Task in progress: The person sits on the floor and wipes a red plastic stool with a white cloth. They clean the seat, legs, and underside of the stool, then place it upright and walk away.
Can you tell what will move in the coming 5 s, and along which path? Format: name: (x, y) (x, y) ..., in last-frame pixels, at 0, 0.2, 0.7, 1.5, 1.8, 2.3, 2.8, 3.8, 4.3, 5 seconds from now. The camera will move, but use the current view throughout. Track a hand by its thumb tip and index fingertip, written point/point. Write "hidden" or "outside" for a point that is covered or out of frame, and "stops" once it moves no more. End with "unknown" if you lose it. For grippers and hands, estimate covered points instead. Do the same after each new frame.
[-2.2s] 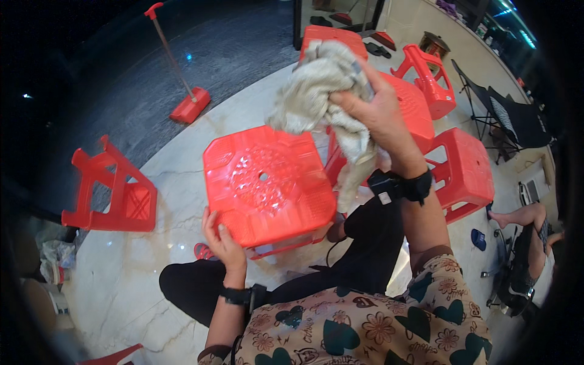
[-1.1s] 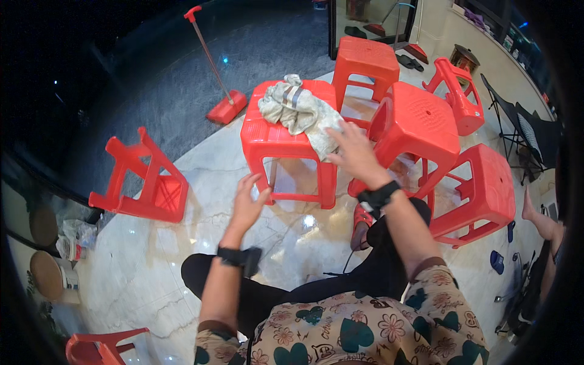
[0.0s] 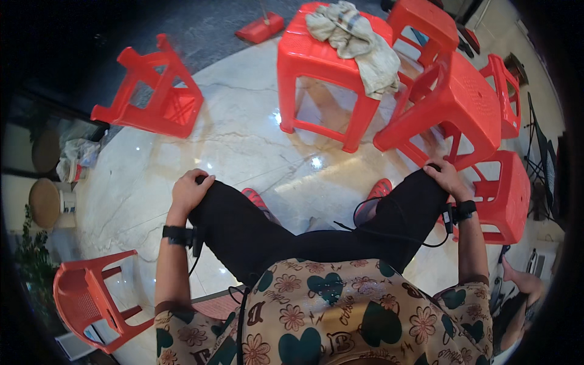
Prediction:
left hand: (212, 178)/(206, 177) (217, 188)/(215, 176) (215, 186)/(221, 179) (251, 238)/(251, 235) (272, 244)/(259, 233) (269, 250)/(265, 235) (189, 264)/(201, 253) (70, 243)/(81, 234) (89, 341)/(95, 333) outside
right hand: (427, 169)/(427, 166) (423, 179)/(423, 170) (422, 172)/(421, 164) (409, 209)/(407, 203) (399, 229)/(410, 209) (418, 195)/(421, 191) (327, 48)/(330, 58) (174, 82)/(183, 86) (107, 208)/(116, 206) (110, 283)/(116, 279)

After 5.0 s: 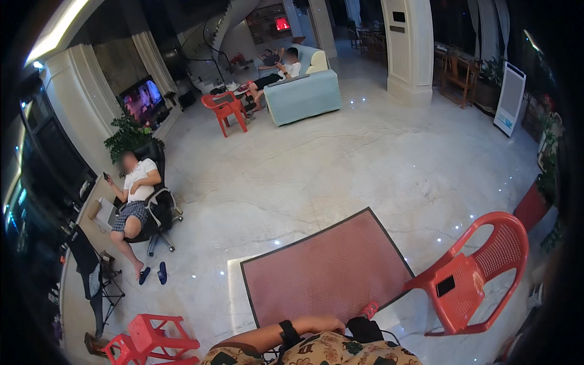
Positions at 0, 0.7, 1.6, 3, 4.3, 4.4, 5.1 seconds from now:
left hand: (337, 338)/(342, 336) (380, 275)/(380, 275) (395, 184)/(395, 187) (426, 122)/(426, 123) (455, 108)/(453, 110) (456, 108)/(454, 109) (465, 103)/(465, 104)
right hand: (415, 345)/(412, 346) (439, 291)/(436, 294) (435, 220)/(434, 226) (462, 158)/(461, 164) (487, 149)/(486, 154) (487, 149)/(486, 154) (484, 167)/(483, 170)

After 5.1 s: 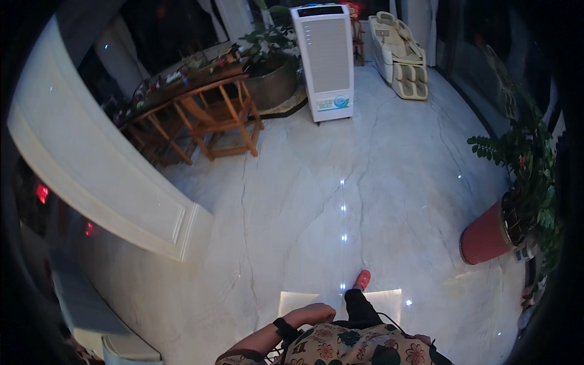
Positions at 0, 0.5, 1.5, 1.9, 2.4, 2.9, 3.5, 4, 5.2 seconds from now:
left hand: (326, 326)/(326, 323) (346, 252)/(346, 254) (353, 148)/(352, 149) (356, 87)/(353, 89) (365, 77)/(365, 79) (378, 67)/(380, 70) (380, 60)/(382, 62) (371, 52)/(373, 53) (345, 41)/(344, 42)
right hand: (419, 331)/(417, 331) (424, 253)/(422, 254) (421, 211)/(420, 214) (424, 165)/(422, 166) (421, 139)/(422, 142) (421, 128)/(422, 131) (419, 101)/(418, 104) (406, 83)/(405, 85) (374, 66)/(374, 67)

